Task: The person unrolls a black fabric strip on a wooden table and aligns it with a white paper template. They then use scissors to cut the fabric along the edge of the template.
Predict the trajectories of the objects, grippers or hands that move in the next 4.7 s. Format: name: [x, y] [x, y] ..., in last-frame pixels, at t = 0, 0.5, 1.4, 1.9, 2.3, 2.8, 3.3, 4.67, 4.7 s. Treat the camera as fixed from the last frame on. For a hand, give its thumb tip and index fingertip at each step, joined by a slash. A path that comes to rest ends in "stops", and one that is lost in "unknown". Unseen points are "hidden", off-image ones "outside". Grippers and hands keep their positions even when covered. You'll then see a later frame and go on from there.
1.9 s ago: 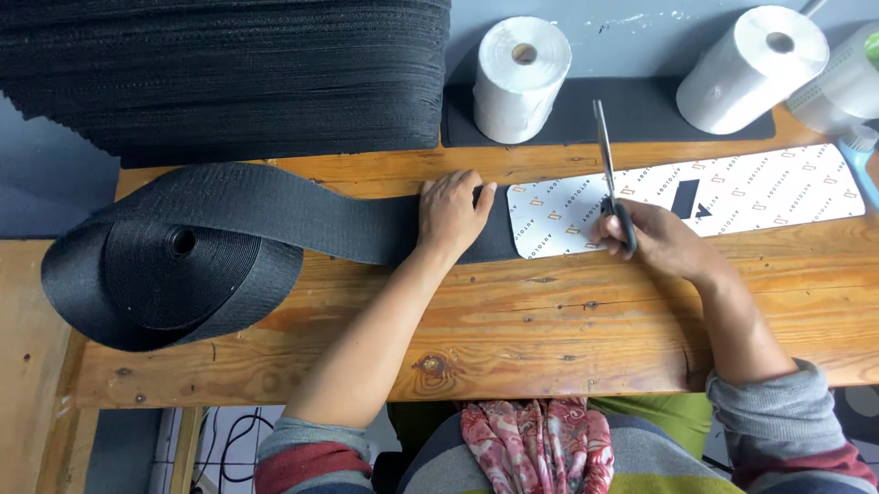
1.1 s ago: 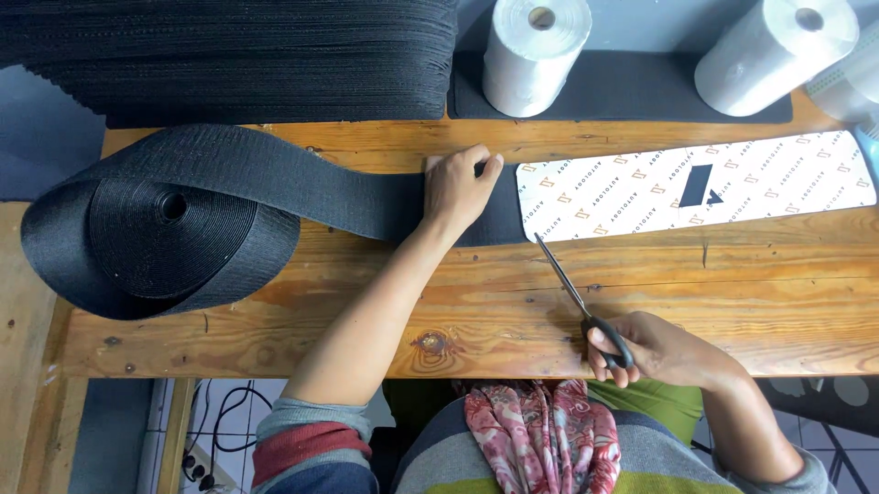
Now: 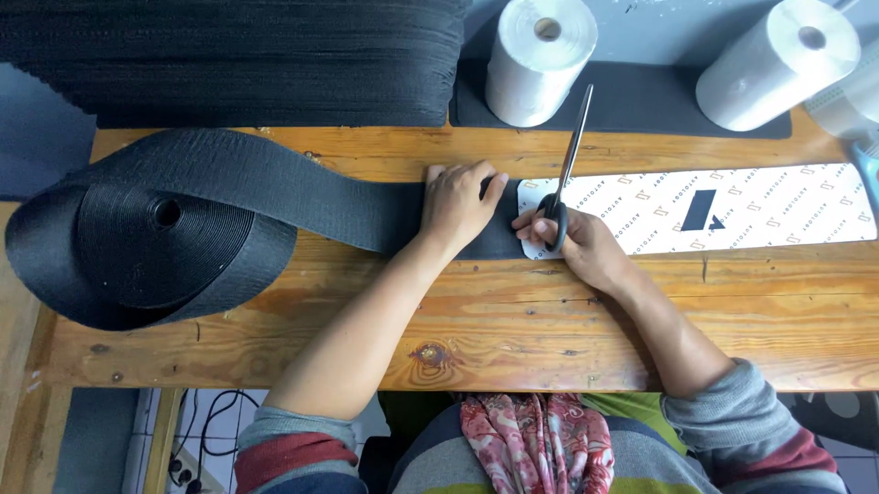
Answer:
black-handled scissors: [562, 185] [564, 174] [577, 332] [556, 283] [548, 284] stops
left hand: [503, 178]/[495, 179] [506, 175]/[495, 175] [509, 166]/[503, 176] [508, 160]/[503, 169] [498, 161]/[501, 169] stops
right hand: [529, 222]/[528, 243] [534, 203]/[532, 229] [606, 362]/[585, 401] [561, 303]/[558, 350] [555, 297]/[548, 348] [550, 309]/[543, 350] [553, 300]/[541, 345] [557, 297]/[543, 338] [558, 298]/[543, 338]

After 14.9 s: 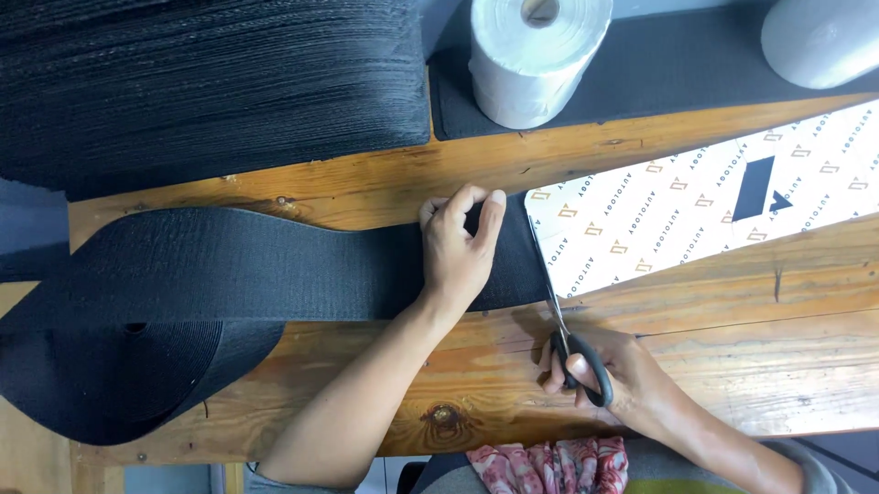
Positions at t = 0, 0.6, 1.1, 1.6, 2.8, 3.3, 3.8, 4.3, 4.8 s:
right hand: [574, 364]/[554, 394] [566, 359]/[556, 391] [570, 353]/[549, 373] [559, 345]/[555, 377] [562, 336]/[550, 372] [560, 339]/[552, 374] [560, 331]/[548, 373] stops

